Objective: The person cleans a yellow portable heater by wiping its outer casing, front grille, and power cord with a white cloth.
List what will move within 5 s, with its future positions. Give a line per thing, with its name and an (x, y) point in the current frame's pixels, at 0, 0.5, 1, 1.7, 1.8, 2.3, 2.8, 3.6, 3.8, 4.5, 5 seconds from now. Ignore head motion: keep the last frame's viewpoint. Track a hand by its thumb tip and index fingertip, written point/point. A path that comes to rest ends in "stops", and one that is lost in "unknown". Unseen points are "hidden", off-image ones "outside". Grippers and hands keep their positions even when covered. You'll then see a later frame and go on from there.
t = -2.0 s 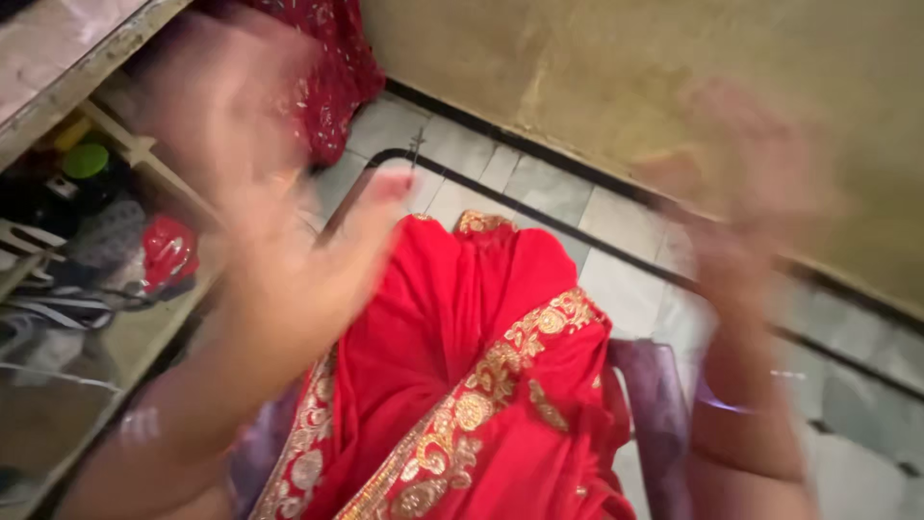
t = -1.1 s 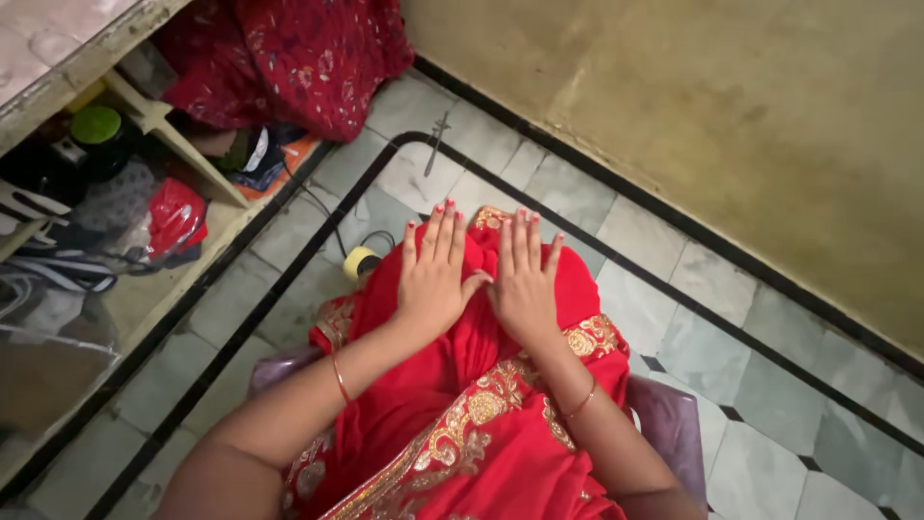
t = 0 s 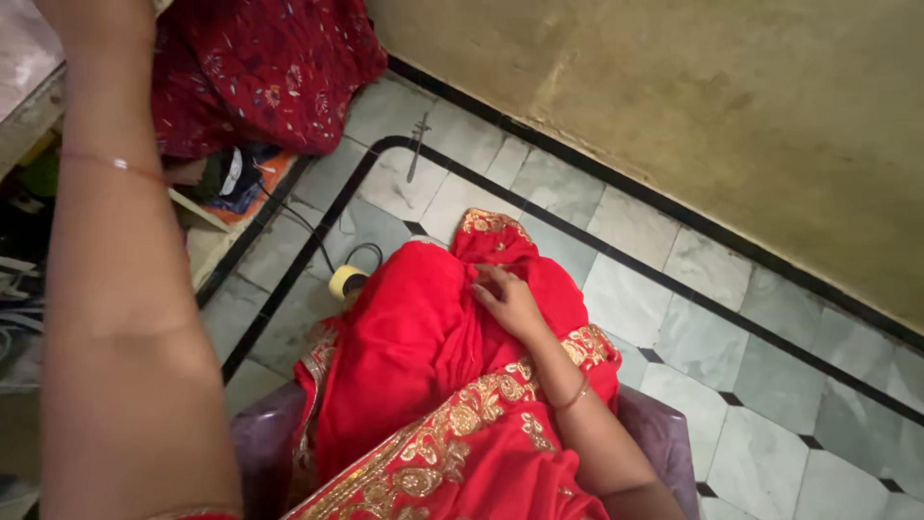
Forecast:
white cloth: hidden (398, 182) (465, 286) (489, 265) (511, 261) (534, 309) (540, 337) (573, 284) (676, 279) (554, 317) (457, 440)
yellow portable heater: (349, 283) (349, 283) (349, 283) (349, 283) (349, 283) (349, 283) (364, 273) (414, 290) (408, 454) outside (497, 463)
right hand: (476, 289)/(478, 267) (461, 295)/(483, 239) (459, 271)/(467, 243) (487, 253)/(496, 230) (512, 245)/(522, 223) (540, 291)/(545, 273) (533, 328)/(533, 301) (575, 278)/(586, 264) (664, 271)/(701, 255) (530, 338)/(536, 290) (392, 456)/(345, 418)

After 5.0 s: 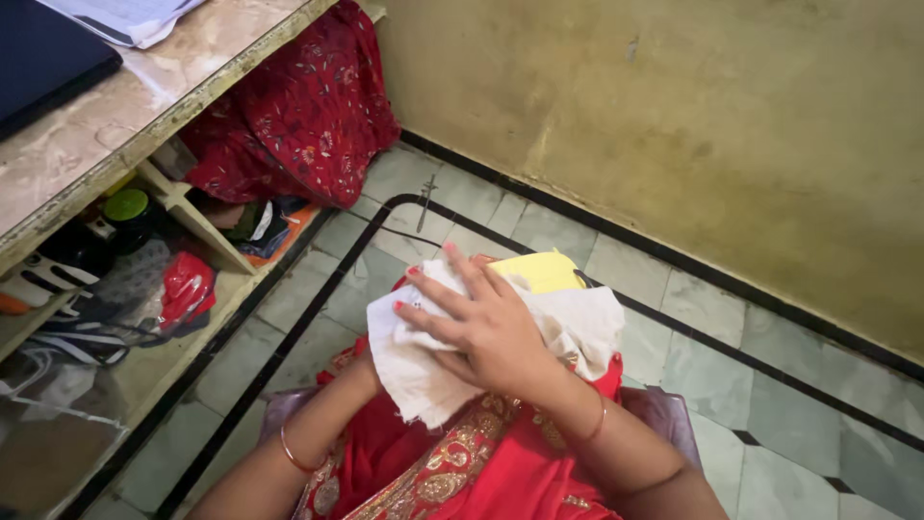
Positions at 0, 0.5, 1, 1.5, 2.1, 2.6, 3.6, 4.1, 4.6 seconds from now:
white cloth: (484, 332) (531, 297) (475, 314) (471, 299) (573, 271) (623, 283) (520, 296) (486, 304) (463, 301)
yellow portable heater: (517, 289) (462, 293) (481, 257) (472, 265) (448, 259) (454, 273) (444, 264) (443, 253) (450, 251)
left hand: (459, 373)/(457, 301) (473, 359)/(450, 272) (459, 351)/(452, 275) (456, 344)/(449, 274) (451, 336)/(420, 278) (479, 344)/(450, 265) (466, 334)/(446, 259) (457, 312)/(430, 244) (467, 321)/(440, 241)
right hand: (432, 353)/(400, 307) (532, 258)/(527, 244) (455, 290)/(447, 248) (472, 274)/(465, 248) (570, 238)/(561, 235) (610, 251)/(604, 234) (543, 295)/(537, 270) (486, 329)/(491, 320) (457, 265)/(441, 218)

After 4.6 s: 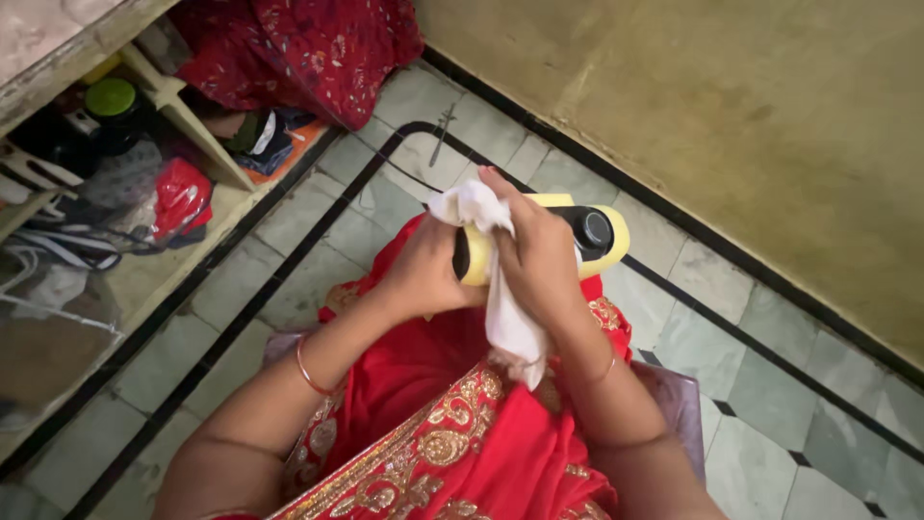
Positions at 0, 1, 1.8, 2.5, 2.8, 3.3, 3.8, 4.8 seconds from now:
white cloth: (500, 274) (486, 291) (506, 296) (587, 287) (609, 269) (550, 268) (605, 257) (503, 315)
yellow portable heater: (540, 243) (546, 246) (542, 255) (539, 243) (526, 241) (528, 250) (521, 260) (526, 260)
left hand: (497, 293)/(479, 199) (494, 274)/(481, 215) (497, 303)/(491, 227) (502, 291)/(478, 203) (489, 271)/(454, 192) (496, 262)/(457, 200) (493, 259)/(451, 204) (461, 246)/(447, 206)
right hand: (498, 231)/(487, 174) (477, 295)/(467, 257) (503, 233)/(479, 186) (610, 235)/(614, 217) (634, 236)/(637, 218) (522, 284)/(530, 241) (610, 231)/(629, 201) (460, 324)/(442, 293)

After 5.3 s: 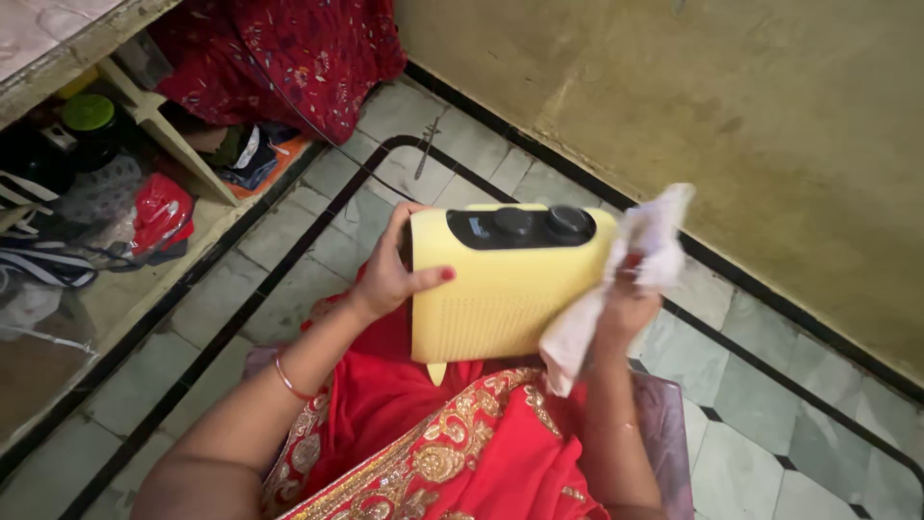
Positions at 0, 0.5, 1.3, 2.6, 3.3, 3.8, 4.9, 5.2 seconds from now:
white cloth: (621, 282) (622, 281) (479, 289) (626, 257) (630, 243) (551, 209) (550, 269) (472, 271)
yellow portable heater: (508, 283) (520, 284) (551, 282) (528, 282) (525, 271) (471, 254) (492, 267) (515, 267)
left hand: (452, 275)/(437, 219) (468, 320)/(451, 222) (446, 324)/(453, 280) (474, 314)/(446, 226) (434, 247)/(432, 222) (386, 213)/(394, 218) (470, 320)/(452, 221) (467, 322)/(447, 224)
right hand: (622, 259)/(633, 239) (636, 262)/(650, 237) (426, 245)/(433, 225) (592, 228)/(583, 207) (638, 214)/(622, 200) (557, 191)/(543, 145) (571, 237)/(577, 196) (448, 294)/(435, 224)

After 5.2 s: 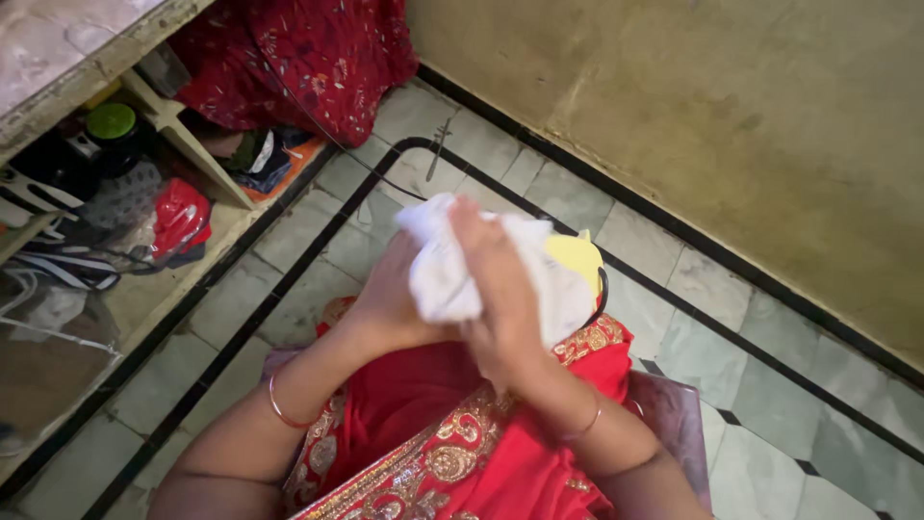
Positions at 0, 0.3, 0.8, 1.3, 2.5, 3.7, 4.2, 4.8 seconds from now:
white cloth: (488, 274) (457, 280) (563, 277) (546, 306) (581, 271) (558, 306) (530, 335) (570, 274)
yellow portable heater: (531, 270) (524, 265) (505, 284) (466, 307) (496, 286) (504, 281) (506, 275) (497, 294)
left hand: (482, 325)/(463, 227) (471, 315)/(460, 225) (486, 340)/(475, 235) (398, 260)/(397, 228) (492, 284)/(510, 188) (491, 253)/(510, 205) (492, 250)/(510, 206) (496, 252)/(518, 224)
right hand: (464, 297)/(452, 228) (423, 305)/(406, 243) (583, 231)/(576, 200) (525, 268)/(513, 251) (593, 237)/(598, 190) (526, 312)/(510, 287) (513, 336)/(509, 302) (555, 251)/(551, 215)

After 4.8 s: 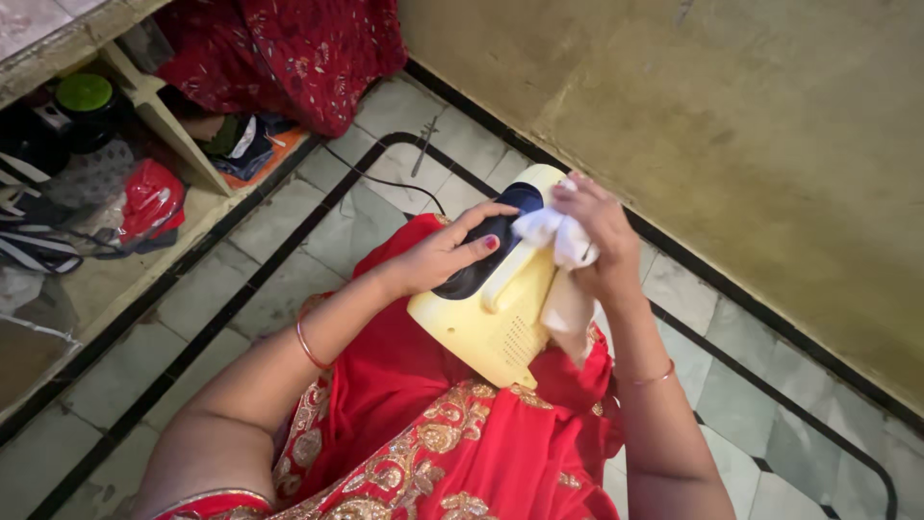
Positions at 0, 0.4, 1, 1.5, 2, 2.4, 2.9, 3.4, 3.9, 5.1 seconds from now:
white cloth: (567, 267) (522, 299) (552, 262) (582, 236) (588, 290) (573, 238) (603, 223) (611, 314) (648, 262) (593, 293)
yellow portable heater: (495, 285) (517, 260) (496, 293) (504, 286) (513, 286) (512, 303) (515, 295) (527, 300) (540, 286) (536, 277)
left hand: (496, 243)/(518, 217) (492, 241)/(510, 215) (503, 265)/(514, 210) (508, 269)/(523, 223) (513, 283)/(531, 233) (519, 292)/(535, 239) (519, 296)/(540, 244) (523, 328)/(536, 251) (522, 325)/(496, 209) (504, 319)/(494, 235)
right hand: (553, 245)/(551, 209) (478, 340)/(461, 303) (559, 235)/(543, 180) (593, 194)/(584, 169) (609, 260)/(617, 228) (539, 212)/(513, 184) (560, 175)/(550, 173) (590, 246)/(582, 235) (684, 211)/(662, 196) (546, 317)/(548, 271)

